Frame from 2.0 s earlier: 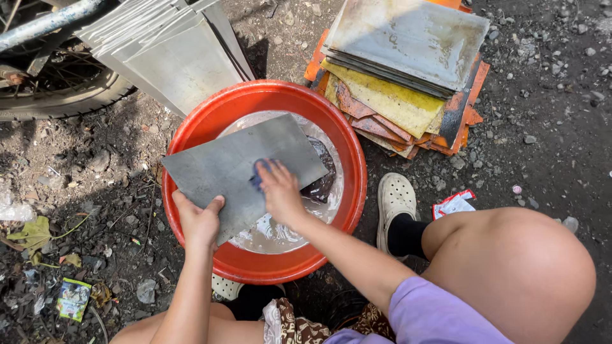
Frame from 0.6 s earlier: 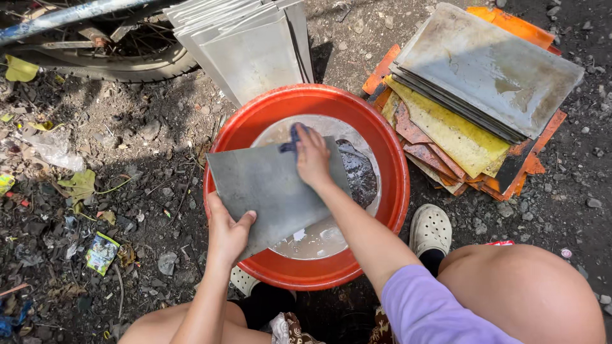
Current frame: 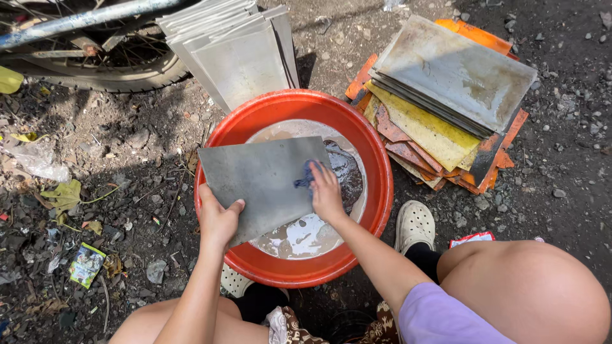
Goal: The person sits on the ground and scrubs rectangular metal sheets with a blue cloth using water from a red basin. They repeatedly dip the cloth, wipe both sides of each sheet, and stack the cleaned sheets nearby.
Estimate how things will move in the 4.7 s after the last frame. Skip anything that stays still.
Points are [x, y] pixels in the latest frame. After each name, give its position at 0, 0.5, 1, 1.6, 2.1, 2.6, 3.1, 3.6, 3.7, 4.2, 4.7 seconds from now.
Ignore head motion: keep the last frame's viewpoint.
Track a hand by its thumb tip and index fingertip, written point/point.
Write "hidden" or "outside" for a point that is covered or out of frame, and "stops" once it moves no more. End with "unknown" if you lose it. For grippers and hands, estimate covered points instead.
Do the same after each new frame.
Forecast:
gray rectangular metal sheet: [264, 183] [264, 185] [266, 185] [263, 183] [276, 180] [269, 189] [265, 183] [278, 159] [286, 169] [296, 198] [274, 215]
blue cloth: [307, 175] [306, 201] [295, 231] [318, 241] [229, 191] [301, 169] [320, 149] [353, 183] [359, 186] [323, 227] [313, 249]
left hand: [242, 199]/[215, 178] [235, 204]/[216, 187] [237, 203]/[217, 181] [237, 201]/[216, 182] [236, 205]/[223, 187] [242, 201]/[223, 188] [236, 198]/[218, 186] [239, 177]/[232, 160] [257, 189]/[252, 173] [270, 233]/[216, 197] [232, 210]/[227, 194]
right hand: [312, 176]/[310, 155] [312, 209]/[303, 188] [306, 240]/[288, 236] [324, 251]/[308, 238] [235, 207]/[226, 181] [292, 184]/[288, 164] [325, 166]/[320, 146] [363, 178]/[360, 169] [373, 170]/[362, 168] [339, 202]/[328, 200] [312, 258]/[303, 237]

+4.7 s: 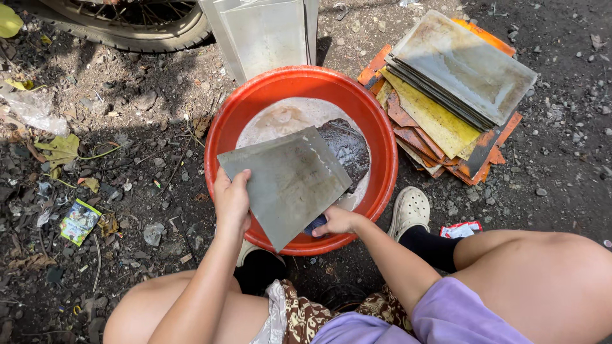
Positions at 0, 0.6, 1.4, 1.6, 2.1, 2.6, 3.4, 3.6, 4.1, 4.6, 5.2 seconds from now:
gray rectangular metal sheet: [287, 183] [278, 160] [277, 173] [270, 166] [270, 164] [279, 158] [277, 161] [273, 159] [272, 163] [273, 159] [265, 169]
blue cloth: [316, 226] [292, 205] [246, 164] [244, 153] [255, 147] [269, 133] [285, 119] [321, 130] [330, 163] [306, 172] [294, 124]
left hand: [246, 173]/[241, 158] [221, 144]/[223, 139] [221, 157]/[231, 154] [227, 161]/[221, 155] [228, 161]/[218, 151] [251, 156]/[233, 136] [249, 157]/[229, 137] [246, 156]/[228, 137] [241, 165]/[223, 150] [241, 165]/[224, 150] [243, 170]/[220, 152]
right hand: [314, 234]/[305, 214] [326, 215]/[320, 210] [256, 170]/[251, 140] [258, 174]/[252, 152] [259, 170]/[261, 149] [274, 154]/[277, 140] [295, 133]/[295, 118] [322, 141]/[323, 127] [334, 174]/[326, 153] [317, 187]/[305, 169] [300, 135]/[298, 123]

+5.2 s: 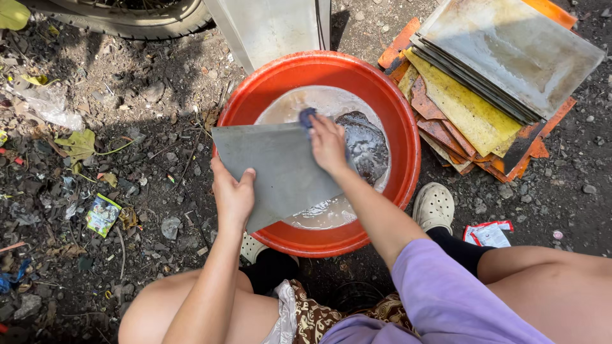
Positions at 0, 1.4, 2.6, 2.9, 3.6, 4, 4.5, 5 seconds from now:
gray rectangular metal sheet: [275, 172] [284, 169] [287, 173] [283, 173] [290, 149] [372, 122] [295, 158] [286, 169]
blue cloth: [308, 118] [329, 119] [329, 190] [347, 160] [313, 178] [388, 179] [321, 205] [346, 226]
left hand: [251, 174]/[227, 154] [254, 170]/[232, 151] [244, 182]/[227, 166] [249, 181]/[233, 166] [248, 148]/[273, 138] [294, 163]/[295, 165] [255, 157]/[252, 152] [247, 170]/[237, 161]
right hand: [314, 130]/[312, 117] [334, 123]/[331, 109] [343, 201]/[329, 185] [348, 179]/[347, 159] [328, 194]/[327, 169] [415, 142]/[420, 127] [324, 218]/[316, 203] [353, 229]/[344, 228]

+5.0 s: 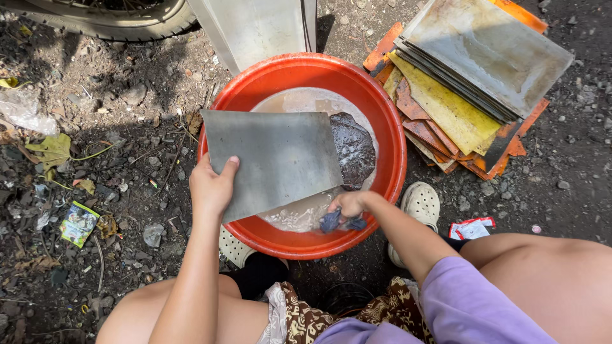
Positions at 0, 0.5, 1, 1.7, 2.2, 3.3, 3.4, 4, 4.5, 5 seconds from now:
gray rectangular metal sheet: [274, 161] [283, 168] [270, 168] [277, 164] [272, 160] [270, 163] [273, 163] [271, 166] [274, 161] [355, 186]
blue cloth: [336, 221] [263, 165] [331, 123] [274, 139] [261, 129] [305, 122] [277, 140] [303, 148] [351, 180] [366, 200]
left hand: [234, 161]/[224, 154] [240, 162]/[232, 151] [248, 180]/[221, 162] [247, 176]/[218, 159] [243, 173]/[216, 159] [247, 167]/[219, 146] [248, 170]/[220, 151] [239, 172]/[214, 158] [239, 165]/[221, 147] [308, 204]/[324, 202]
right hand: [342, 224]/[333, 223] [276, 180]/[265, 157] [330, 144]/[328, 130] [272, 159]/[270, 140] [260, 148]/[258, 129] [298, 135]/[302, 120] [275, 158]/[276, 139] [299, 162]/[302, 146] [357, 206]/[351, 186] [407, 169]/[364, 171]

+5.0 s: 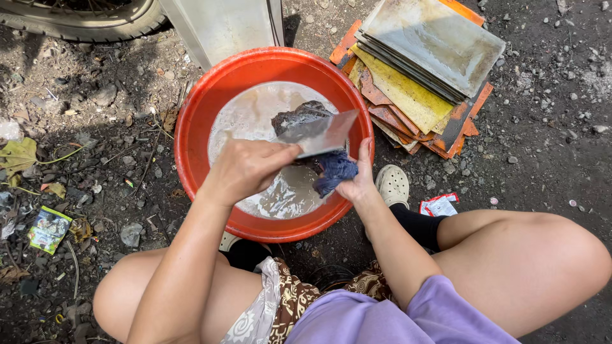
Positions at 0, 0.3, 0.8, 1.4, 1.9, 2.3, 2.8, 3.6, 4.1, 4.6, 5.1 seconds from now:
gray rectangular metal sheet: [322, 137] [284, 143] [268, 159] [275, 152] [250, 149] [251, 157] [259, 144] [249, 137] [250, 132] [247, 142] [254, 137]
blue cloth: [336, 172] [330, 175] [301, 200] [311, 188] [322, 175] [268, 134] [244, 128] [296, 99] [257, 109] [283, 108] [306, 112]
left hand: [283, 159]/[297, 152] [251, 148]/[257, 140] [223, 156]/[213, 145] [235, 152]/[212, 131] [213, 141]/[193, 125] [216, 155]/[189, 133] [223, 149]/[198, 133] [223, 136]/[188, 117] stops
right hand: [368, 140]/[331, 146] [338, 153]/[320, 151] [300, 186]/[291, 183] [301, 206]/[299, 191] [320, 173]/[318, 167] [266, 124]/[264, 119] [239, 152]/[229, 136] [289, 105]/[291, 90] [247, 134]/[251, 107] [265, 110]/[271, 97] [305, 130]/[307, 114]

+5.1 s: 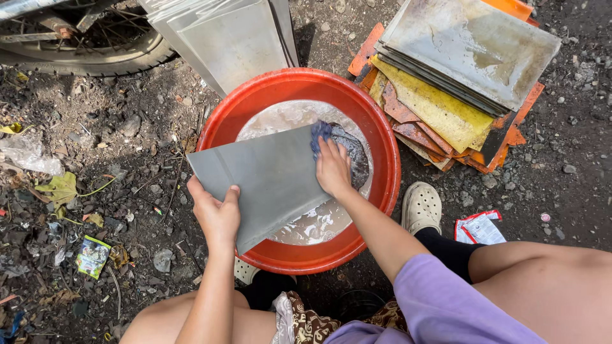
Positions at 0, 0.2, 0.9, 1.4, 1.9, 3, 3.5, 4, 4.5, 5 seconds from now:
gray rectangular metal sheet: [265, 183] [259, 183] [255, 185] [260, 182] [257, 184] [255, 182] [261, 177] [259, 176] [262, 177] [259, 169]
blue cloth: [322, 137] [333, 160] [325, 164] [318, 135] [323, 146] [270, 120] [258, 191] [255, 181] [346, 185] [323, 207]
left hand: [234, 187]/[198, 168] [229, 188]/[196, 172] [226, 193]/[192, 178] [231, 186]/[193, 166] [230, 185]/[192, 163] [226, 185]/[194, 164] [225, 184]/[193, 168] [222, 193]/[193, 180] [220, 172]/[201, 153] [214, 178]/[197, 164]
right hand: [322, 157]/[323, 139] [331, 177]/[330, 160] [319, 175]/[320, 162] [312, 144]/[310, 131] [319, 155]/[315, 142] [277, 137]/[268, 119] [270, 218]/[254, 199] [267, 210]/[250, 196] [365, 212]/[346, 200] [326, 224]/[309, 212]

